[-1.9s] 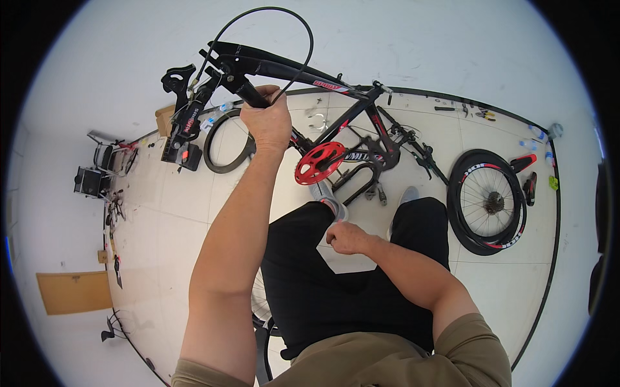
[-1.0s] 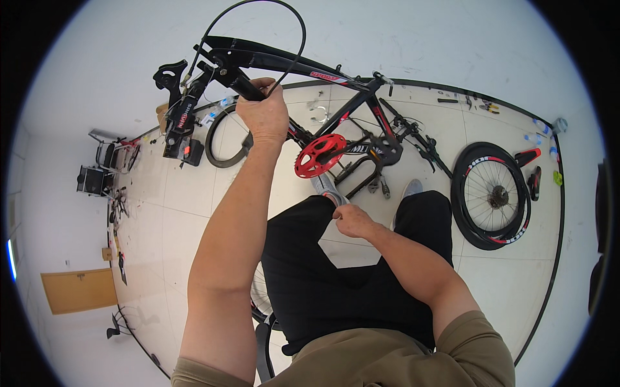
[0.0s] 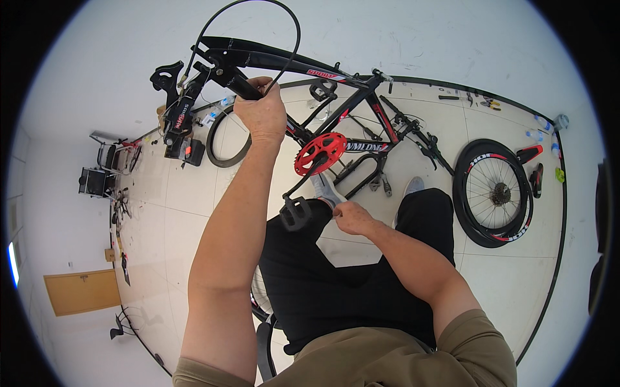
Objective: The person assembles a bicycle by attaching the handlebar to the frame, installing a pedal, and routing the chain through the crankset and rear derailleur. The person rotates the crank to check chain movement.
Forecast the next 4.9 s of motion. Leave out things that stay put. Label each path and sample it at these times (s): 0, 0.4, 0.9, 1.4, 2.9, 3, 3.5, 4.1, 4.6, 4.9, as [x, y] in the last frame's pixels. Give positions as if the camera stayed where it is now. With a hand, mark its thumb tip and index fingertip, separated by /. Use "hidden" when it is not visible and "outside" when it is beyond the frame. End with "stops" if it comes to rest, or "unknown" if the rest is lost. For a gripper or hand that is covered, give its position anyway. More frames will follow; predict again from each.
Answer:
black pedal with orange reflector: [295, 214] [299, 214] [307, 216] [360, 183] [338, 142] [340, 140] [340, 141] [340, 140] [350, 136] [351, 134]
right hand: [340, 219]/[335, 216] [318, 216]/[319, 211] [315, 214]/[316, 216] [356, 188]/[359, 192] [371, 140]/[335, 141] [378, 137]/[345, 132] [366, 145]/[338, 140] [368, 135]/[342, 132] [372, 141]/[356, 142] [402, 133]/[391, 127]

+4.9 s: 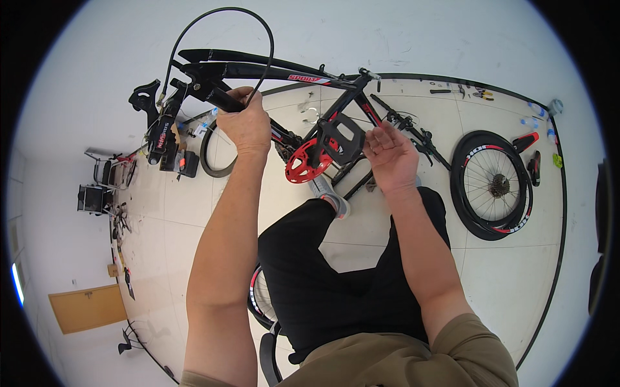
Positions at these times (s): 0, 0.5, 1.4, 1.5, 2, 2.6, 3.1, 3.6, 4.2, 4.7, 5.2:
black pedal with orange reflector: [342, 138] [342, 138] [317, 154] [317, 156] [316, 156] [317, 153] [314, 156] [298, 172] [295, 173] [368, 146] [372, 154]
right hand: [394, 132]/[383, 127] [380, 136]/[375, 127] [334, 145]/[308, 157] [347, 139]/[323, 147] [353, 147]/[338, 145] [357, 150]/[342, 149] [346, 177]/[335, 150] [353, 165]/[342, 166] [302, 175]/[288, 178] [377, 145]/[374, 146] [368, 168]/[383, 161]

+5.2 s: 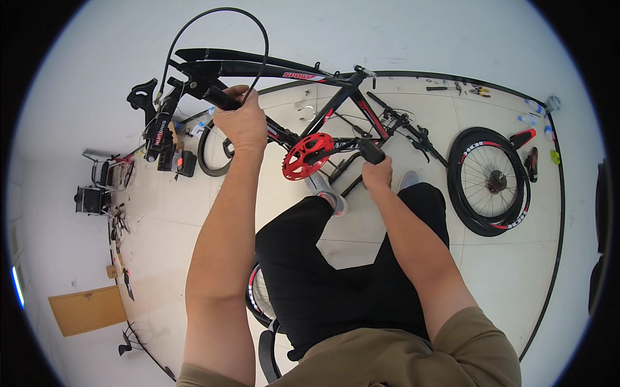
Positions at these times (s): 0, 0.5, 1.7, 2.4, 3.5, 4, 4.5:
black pedal with orange reflector: [371, 151] [343, 189] [356, 132] [365, 139] [305, 216] [332, 141] [367, 140]
right hand: [367, 165]/[382, 158] [343, 201]/[347, 202] [375, 128]/[352, 130] [373, 149]/[379, 127] [306, 225]/[308, 224] [358, 141]/[333, 151] [370, 144]/[368, 143]

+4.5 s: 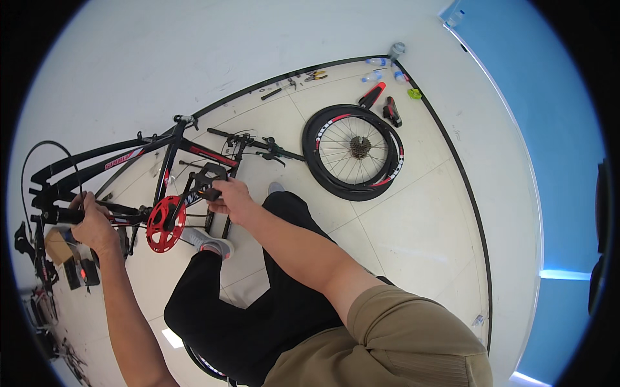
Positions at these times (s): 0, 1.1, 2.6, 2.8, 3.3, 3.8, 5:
black pedal with orange reflector: [210, 181] [199, 273] [180, 249] [182, 208] [192, 282] stops
left hand: [88, 192]/[85, 192] [98, 186]/[94, 187] [110, 180]/[109, 181] [112, 178]/[111, 180] [107, 180]/[107, 181] [103, 186]/[100, 188] [100, 188]/[95, 188]
right hand: [214, 183]/[214, 182] [206, 284]/[202, 277] [175, 271]/[181, 272] [188, 217]/[189, 223] [255, 260]/[248, 256] [272, 283]/[260, 280] [265, 279]/[257, 275]

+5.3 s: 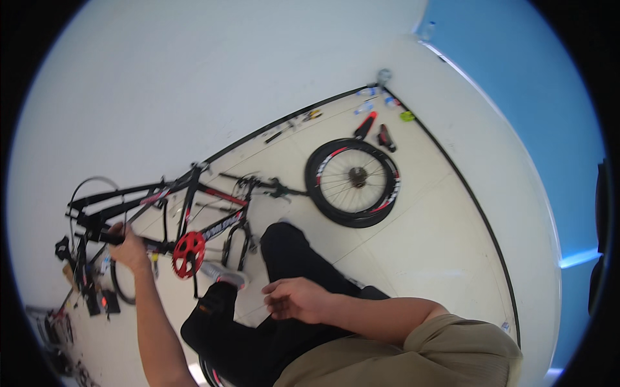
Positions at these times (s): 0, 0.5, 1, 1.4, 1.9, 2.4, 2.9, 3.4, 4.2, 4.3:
left hand: [127, 223]/[123, 223] [134, 215]/[130, 216] [137, 215]/[133, 215] [136, 213]/[132, 213] [135, 211]/[130, 211] [132, 212]/[127, 212] [132, 212]/[126, 212] [132, 215]/[129, 215] stops

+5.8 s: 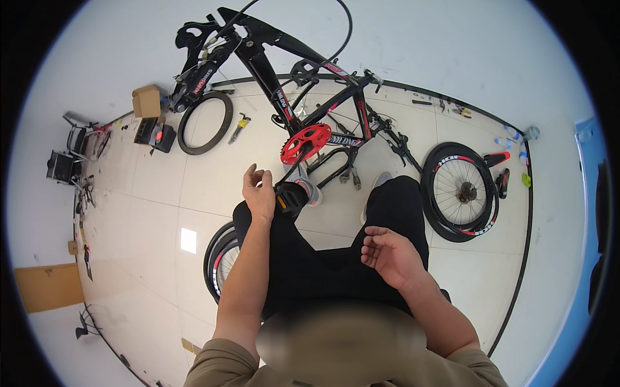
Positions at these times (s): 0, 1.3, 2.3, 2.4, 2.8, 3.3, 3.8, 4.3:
metal bicycle chain: hidden [297, 137] [279, 135] [278, 138] [267, 140] [270, 159] [261, 164] [260, 173]
left hand: [269, 172]/[257, 166] [296, 142]/[298, 144] [276, 142]/[278, 145] [276, 146]/[278, 148] [266, 149]/[270, 154] [261, 169]/[274, 163] [242, 179]/[253, 174] [251, 183]/[265, 177]
right hand: [377, 238]/[369, 231] [374, 238]/[367, 233] [364, 241]/[358, 236] [363, 242]/[357, 237] [358, 243]/[351, 238] [323, 211]/[315, 215] [325, 182]/[318, 181] [287, 188]/[278, 191]

